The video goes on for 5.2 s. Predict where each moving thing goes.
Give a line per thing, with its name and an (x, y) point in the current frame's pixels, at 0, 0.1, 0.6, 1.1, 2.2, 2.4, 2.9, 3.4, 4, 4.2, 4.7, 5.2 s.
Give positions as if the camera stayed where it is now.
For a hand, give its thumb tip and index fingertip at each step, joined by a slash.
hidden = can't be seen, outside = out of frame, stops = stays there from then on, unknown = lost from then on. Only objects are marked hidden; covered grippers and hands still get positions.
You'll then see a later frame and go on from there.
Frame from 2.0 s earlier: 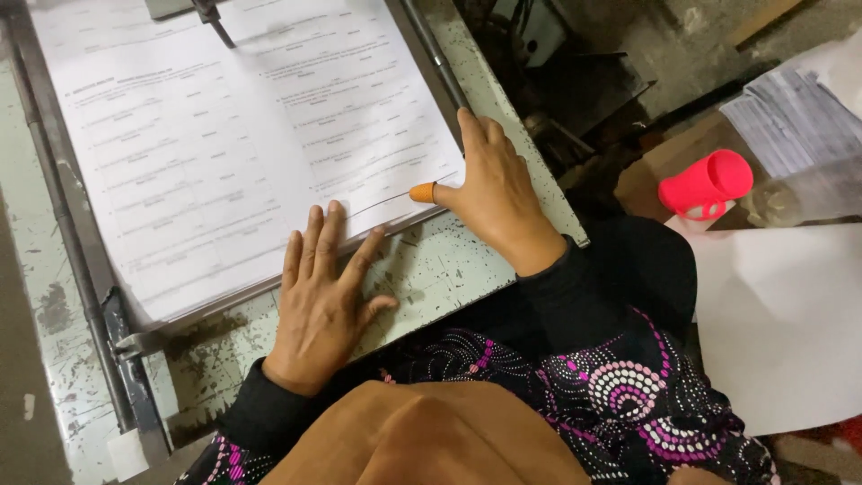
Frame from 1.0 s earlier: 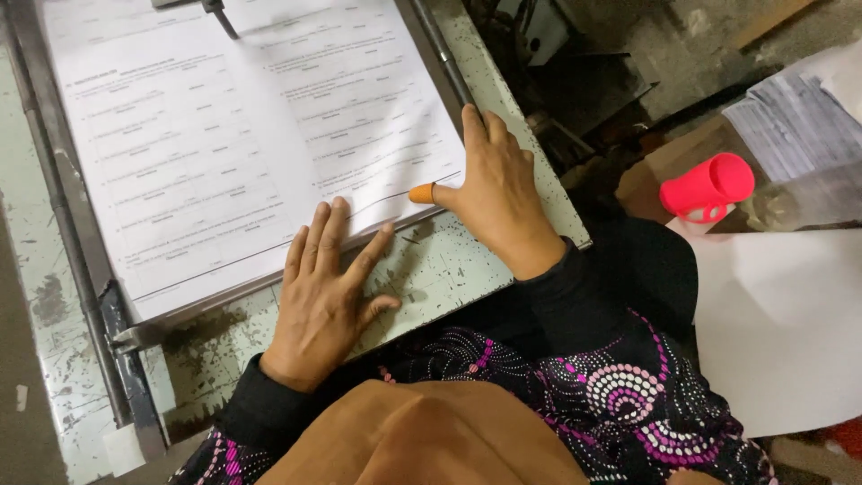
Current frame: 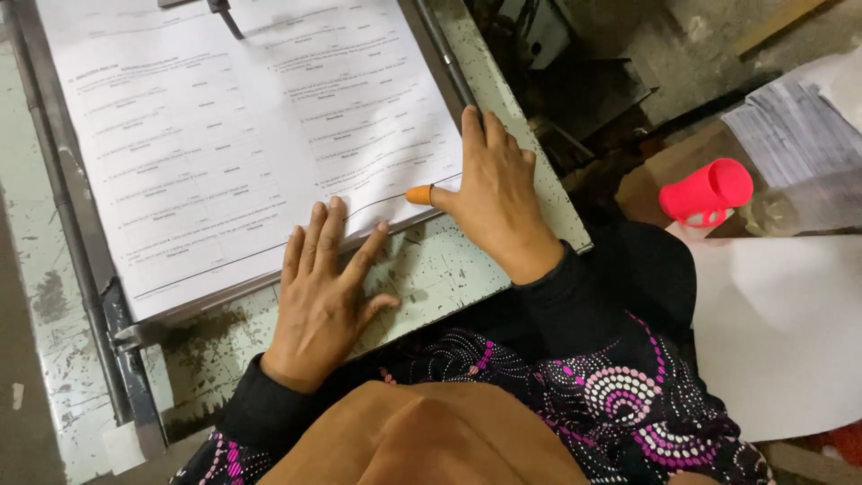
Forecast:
stack of printed paper sheets: (259, 135) (260, 136) (265, 139) (369, 168) (271, 143) stops
right hand: (409, 195)/(471, 110) (415, 196)/(470, 109) (413, 196)/(472, 111) (413, 197)/(466, 106) (427, 195)/(475, 111) stops

